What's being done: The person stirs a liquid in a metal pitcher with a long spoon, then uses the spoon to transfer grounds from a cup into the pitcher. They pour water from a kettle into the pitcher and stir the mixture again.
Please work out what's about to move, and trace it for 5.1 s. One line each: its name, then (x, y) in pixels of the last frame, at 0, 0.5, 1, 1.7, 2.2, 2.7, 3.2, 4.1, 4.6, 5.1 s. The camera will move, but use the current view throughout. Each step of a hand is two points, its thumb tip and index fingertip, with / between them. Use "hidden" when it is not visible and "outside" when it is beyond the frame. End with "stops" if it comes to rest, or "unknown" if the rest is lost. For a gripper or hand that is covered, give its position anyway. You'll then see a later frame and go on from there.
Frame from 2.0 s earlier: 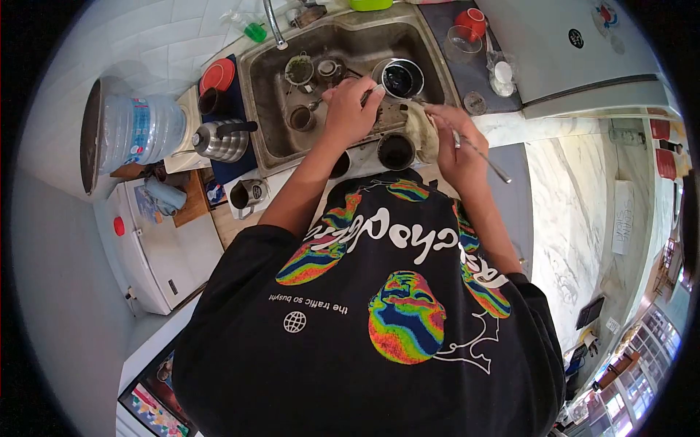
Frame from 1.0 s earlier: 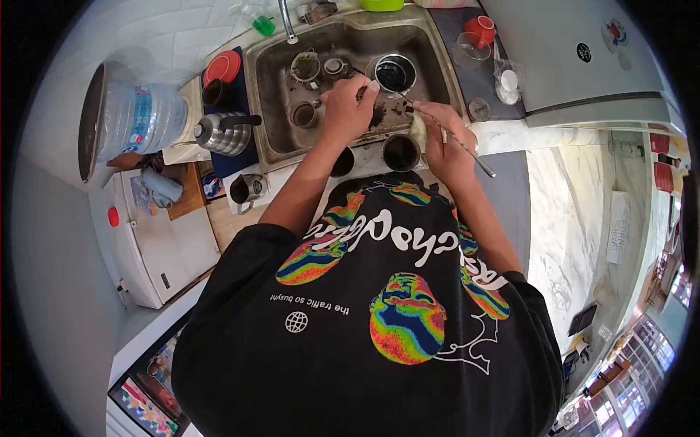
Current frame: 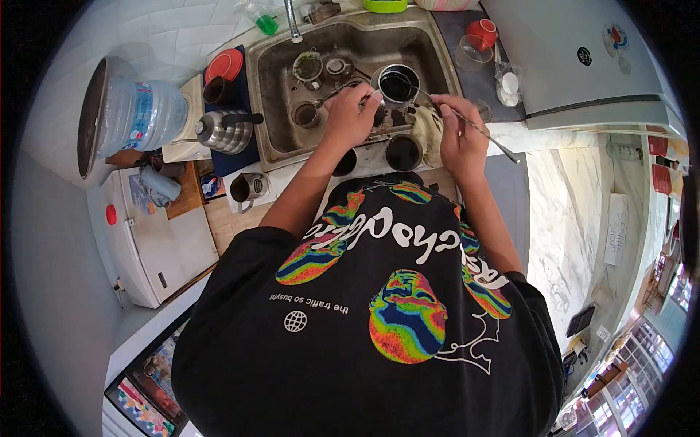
long metal bar spoon: (462, 118) (464, 120) (498, 146) (491, 163) (486, 163) (481, 159) (446, 161) (326, 207) (339, 213) (352, 218)
round metal coffee filter cup: (398, 84) (401, 87) (405, 138) (407, 149) stops
white cup of coffee grounds: (345, 163) (345, 163) (345, 163) (345, 163) (345, 163) (345, 163) (334, 159) (258, 172) (251, 181) (265, 181)
left hand: (380, 98)/(374, 98) (381, 100)/(376, 101) (386, 150)/(379, 149) (388, 165)/(381, 160) (388, 170)/(379, 156) (360, 184)/(323, 141) (350, 174)/(331, 139) (303, 181)/(266, 137) (305, 190)/(266, 143) (312, 192)/(279, 143)
right hand: (445, 108)/(441, 98) (449, 112)/(447, 103) (507, 149)/(515, 137) (490, 161)/(497, 147) (486, 159)/(492, 145) (485, 157)/(491, 141) (444, 161)/(451, 146) (354, 228)/(343, 197) unknown

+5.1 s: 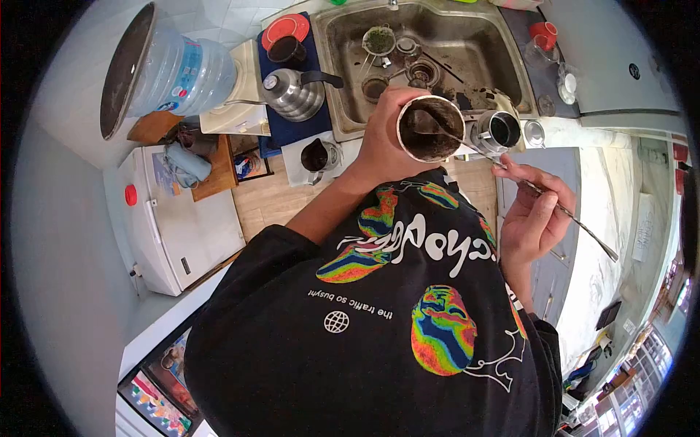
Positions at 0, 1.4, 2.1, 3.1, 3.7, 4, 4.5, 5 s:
long metal bar spoon: (523, 180) (588, 175) (548, 163) (554, 137) (577, 159) (566, 157) (576, 161) (520, 160)
white cup of coffee grounds: (431, 129) (475, 119) (462, 115) (478, 104) (482, 108) (483, 113) (465, 123) (426, 133)
left hand: (445, 156)/(426, 95) (473, 147)/(457, 101) (461, 143)/(447, 85) (474, 129)/(461, 77) (473, 132)/(462, 84) (475, 138)/(464, 89) (460, 146)/(453, 97) (434, 154)/(418, 101)
right hand: (555, 197)/(544, 173) (609, 193)/(608, 173) (570, 173)/(569, 150) (589, 145)/(583, 127) (596, 167)/(597, 154) (577, 161)/(579, 147) (605, 179)/(609, 165) (544, 160)/(542, 140)

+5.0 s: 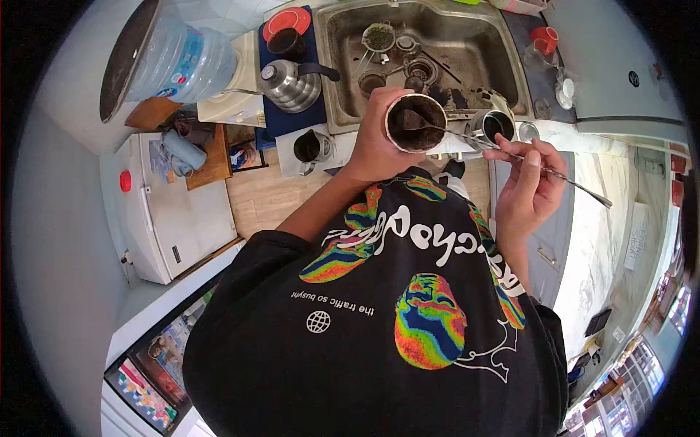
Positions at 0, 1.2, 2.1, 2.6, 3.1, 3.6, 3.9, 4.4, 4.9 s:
long metal bar spoon: (510, 154) (520, 176) (543, 180) (557, 190) (523, 186) (535, 180) (558, 190) (546, 188) (552, 190)
white cup of coffee grounds: (416, 123) (433, 138) (409, 130) (442, 109) (455, 121) (457, 124) (432, 125) (421, 130) (419, 131)
left hand: (425, 147)/(410, 94) (438, 164)/(430, 112) (417, 152)/(404, 114) (450, 138)/(437, 86) (451, 145)/(453, 91) (457, 150)/(457, 101) (438, 147)/(427, 105) (428, 151)/(415, 112) (421, 151)/(410, 111)
right hand: (533, 155)/(532, 136) (549, 183)/(551, 172) (547, 183)/(550, 174) (576, 209)/(584, 195) (530, 187)/(542, 173) (554, 185)/(558, 174) (575, 203)/(579, 196) (547, 188)/(552, 180) (562, 201)/(570, 195)

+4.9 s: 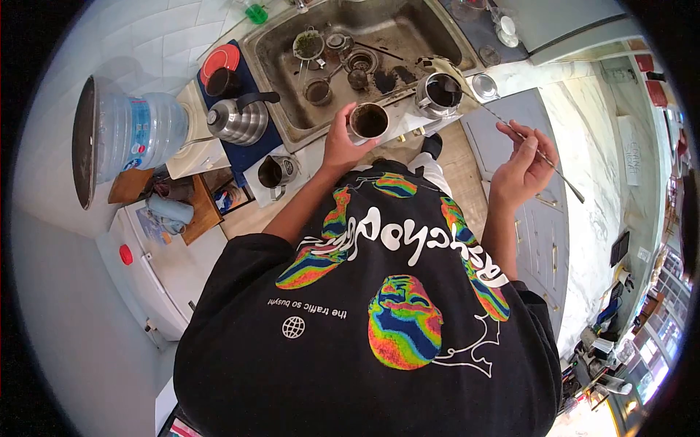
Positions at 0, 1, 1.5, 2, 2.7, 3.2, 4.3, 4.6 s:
long metal bar spoon: (515, 131) (540, 128) (555, 114) (547, 95) (441, 112) (354, 117) (250, 133) (252, 130)
left hand: (377, 140)/(353, 105) (391, 144)/(379, 115) (446, 141)/(441, 117) (452, 147)/(444, 128) (356, 172)/(340, 159) (323, 198)/(311, 188) (278, 207)/(271, 203) (277, 208)/(270, 203)
right hand: (530, 139)/(536, 130) (564, 143)/(570, 134) (574, 121)/(576, 112) (567, 93)/(565, 83) (443, 105)/(437, 96) (368, 99)/(362, 90) (250, 140)/(250, 136) (251, 141)/(252, 136)

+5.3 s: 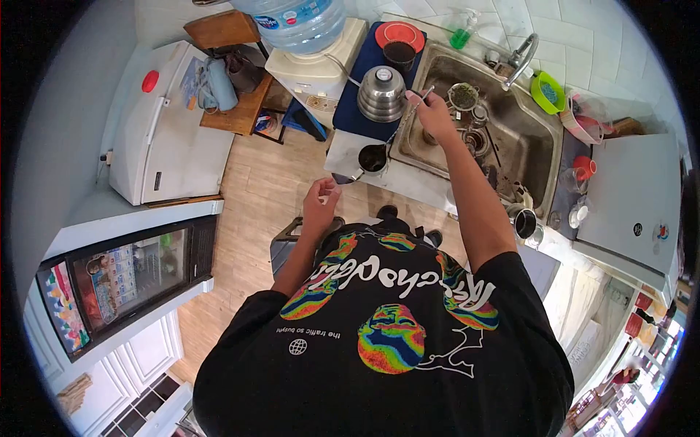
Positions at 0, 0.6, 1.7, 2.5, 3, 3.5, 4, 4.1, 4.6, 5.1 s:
steel gooseneck kettle: (383, 94) (391, 102) (579, 213) (541, 305) (540, 301) (547, 299) stops
left hand: (338, 191)/(331, 181) (336, 201)/(327, 188) (389, 188)/(379, 166) (501, 234)/(505, 220) (505, 230)/(507, 221) stops
right hand: (407, 94)/(412, 101) (420, 104)/(423, 116) (603, 263)/(588, 280) (552, 330)/(544, 336) (549, 320)/(542, 329) (555, 316)/(550, 322) stops

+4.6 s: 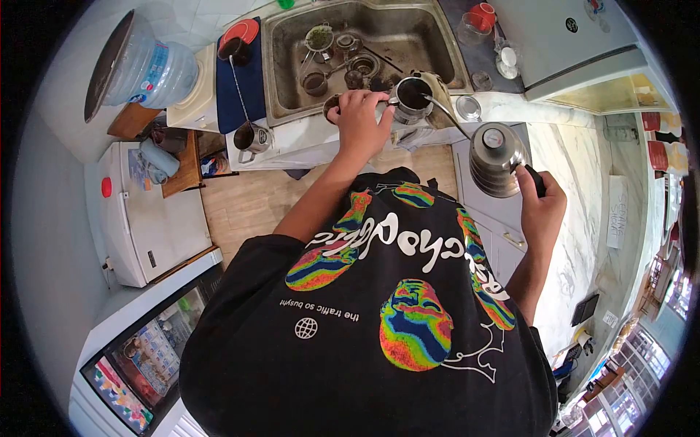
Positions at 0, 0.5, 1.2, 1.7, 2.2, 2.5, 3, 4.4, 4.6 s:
left hand: (392, 111)/(386, 99) (390, 112)/(387, 99) (388, 116)/(387, 103) (387, 117)/(386, 102) (386, 118)/(385, 103) (387, 122)/(385, 106) (387, 124)/(387, 109) (384, 133)/(383, 120) (386, 136)/(384, 123)

